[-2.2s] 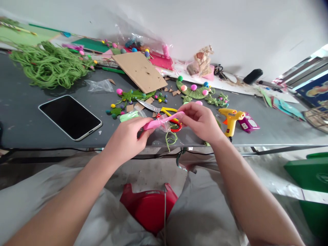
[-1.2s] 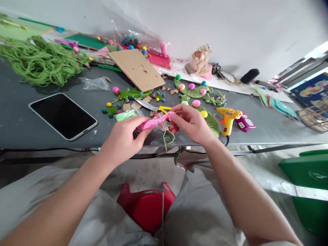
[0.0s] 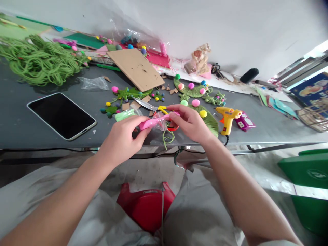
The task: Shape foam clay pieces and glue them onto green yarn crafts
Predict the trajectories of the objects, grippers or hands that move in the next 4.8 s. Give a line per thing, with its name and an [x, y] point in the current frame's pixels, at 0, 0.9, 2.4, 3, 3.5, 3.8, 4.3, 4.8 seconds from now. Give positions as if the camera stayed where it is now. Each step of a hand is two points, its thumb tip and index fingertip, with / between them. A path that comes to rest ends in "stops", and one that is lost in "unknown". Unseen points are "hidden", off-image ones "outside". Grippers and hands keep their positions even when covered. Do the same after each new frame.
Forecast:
bag of light green foam clay: [126, 115] [126, 115] [146, 121] [149, 125] [129, 114] [126, 118] [116, 116] [116, 116]
small lump of pink clay: [173, 115] [170, 117] [177, 122] [175, 125] [168, 123] [163, 122] [155, 120] [147, 119]
left hand: [150, 127]/[151, 122] [147, 129]/[150, 125] [146, 124]/[151, 118] [145, 129]/[153, 122] [129, 120]/[132, 110] [129, 122]/[131, 114] [155, 124]/[155, 116] [156, 124]/[151, 112]
right hand: [168, 113]/[166, 111] [169, 110]/[169, 118] [160, 123]/[160, 120] [156, 127]/[153, 123] [186, 95]/[185, 109] [165, 106]/[170, 119] [159, 108]/[160, 117] [160, 110]/[163, 111]

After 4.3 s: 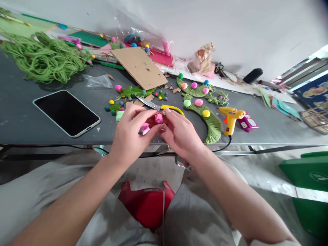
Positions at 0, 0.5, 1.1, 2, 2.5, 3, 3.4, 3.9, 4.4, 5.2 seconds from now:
small lump of pink clay: [159, 118] [151, 117] [152, 121] [158, 120] [153, 119] [147, 117] [139, 128] [137, 131] [135, 128] [134, 127]
left hand: [159, 123]/[159, 114] [160, 122]/[155, 111] [154, 114]/[153, 115] [157, 118]/[157, 116] [156, 118]/[153, 114] [149, 114]/[149, 112] [152, 113]/[148, 122] [153, 118]/[154, 120] [159, 122]/[156, 122] [158, 121]/[157, 121]
right hand: [163, 106]/[164, 116] [165, 109]/[167, 110] [161, 113]/[155, 117] [155, 123]/[155, 117] [166, 110]/[166, 116] [171, 109]/[168, 109] [166, 111]/[168, 117] [168, 112]/[166, 112] [161, 122]/[161, 117] [157, 129]/[154, 115]

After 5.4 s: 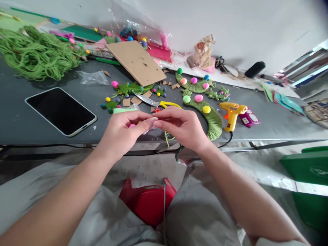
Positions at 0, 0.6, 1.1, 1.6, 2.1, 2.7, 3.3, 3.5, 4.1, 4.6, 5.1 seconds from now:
left hand: [159, 122]/[156, 121] [150, 111]/[155, 122] [154, 115]/[148, 135] [158, 120]/[155, 126] [155, 118]/[151, 125] [157, 121]/[154, 126] [160, 122]/[157, 127] [159, 122]/[155, 128] [153, 115]/[150, 125] [162, 122]/[158, 125] [154, 114]/[139, 136]
right hand: [153, 125]/[152, 119] [160, 115]/[161, 116] [158, 118]/[155, 112] [157, 122]/[154, 125] [159, 122]/[152, 120] [158, 124]/[155, 124] [161, 124]/[152, 121] [158, 128]/[151, 125] [162, 119]/[157, 119] [160, 124]/[154, 123] [161, 123]/[158, 118]

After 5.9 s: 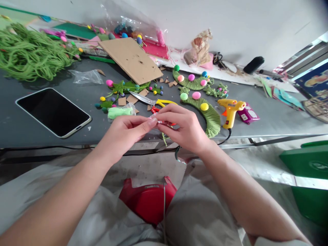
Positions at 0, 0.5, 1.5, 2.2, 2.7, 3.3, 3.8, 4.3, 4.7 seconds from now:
left hand: [157, 121]/[154, 128] [148, 110]/[135, 135] [152, 113]/[139, 134] [156, 119]/[152, 127] [160, 125]/[157, 128] [151, 116]/[139, 138] [157, 123]/[154, 127] [152, 117]/[140, 138] [157, 125]/[155, 126]

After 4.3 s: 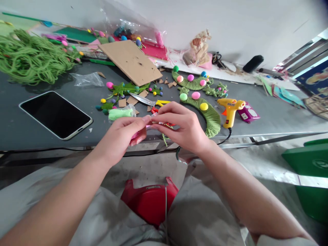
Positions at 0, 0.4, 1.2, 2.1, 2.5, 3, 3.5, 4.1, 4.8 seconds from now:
small lump of pink clay: [135, 135] hidden hidden hidden hidden hidden [131, 128] [130, 126] [128, 124]
small pale green clay piece: [154, 121] [154, 122] [154, 119] [149, 119] [150, 116] [151, 114] [152, 113] [149, 114] [149, 116]
left hand: [151, 117]/[140, 138] [157, 126]/[155, 126] [154, 119]/[150, 128] [147, 112]/[135, 137] [146, 114]/[146, 127] [152, 117]/[150, 132] [140, 107]/[148, 118] [151, 120]/[153, 118] [148, 118]/[148, 121]
right hand: [155, 125]/[151, 124] [157, 123]/[150, 125] [154, 126]/[156, 127] [153, 123]/[150, 123] [156, 119]/[151, 117] [153, 125]/[147, 122] [159, 113]/[156, 110] [155, 119]/[147, 113] [152, 117]/[146, 120]

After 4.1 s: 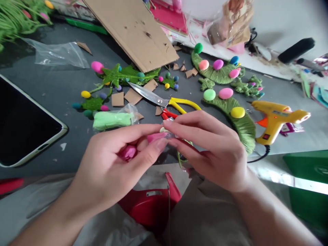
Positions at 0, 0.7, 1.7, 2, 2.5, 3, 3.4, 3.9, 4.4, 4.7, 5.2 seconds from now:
small lump of pink clay: [129, 152] [124, 149] [125, 150] [126, 150] [130, 154] [131, 154] [126, 151] [129, 154] [131, 155] [126, 156] [122, 145]
small pale green clay piece: [163, 130] [164, 134] [160, 133] [158, 137] [158, 135] [163, 135] [160, 137] [159, 140] [161, 137] [168, 130] [179, 132]
left hand: [167, 141]/[169, 134] [162, 137]/[161, 140] [153, 138]/[166, 142] [160, 142]/[162, 147] [162, 150]/[163, 152] [171, 159]/[171, 141] [163, 144]/[162, 147] [162, 151]/[161, 153] [169, 154]/[167, 147] [162, 150]/[168, 142] [126, 118]/[153, 121]
right hand: [174, 140]/[162, 130] [169, 137]/[158, 142] [169, 135]/[156, 129] [167, 137]/[155, 142] [164, 136]/[153, 136] [166, 135]/[162, 131] [164, 135]/[162, 141] [162, 139]/[155, 141] [161, 139]/[158, 132] [168, 131]/[166, 136] [181, 123]/[173, 136]

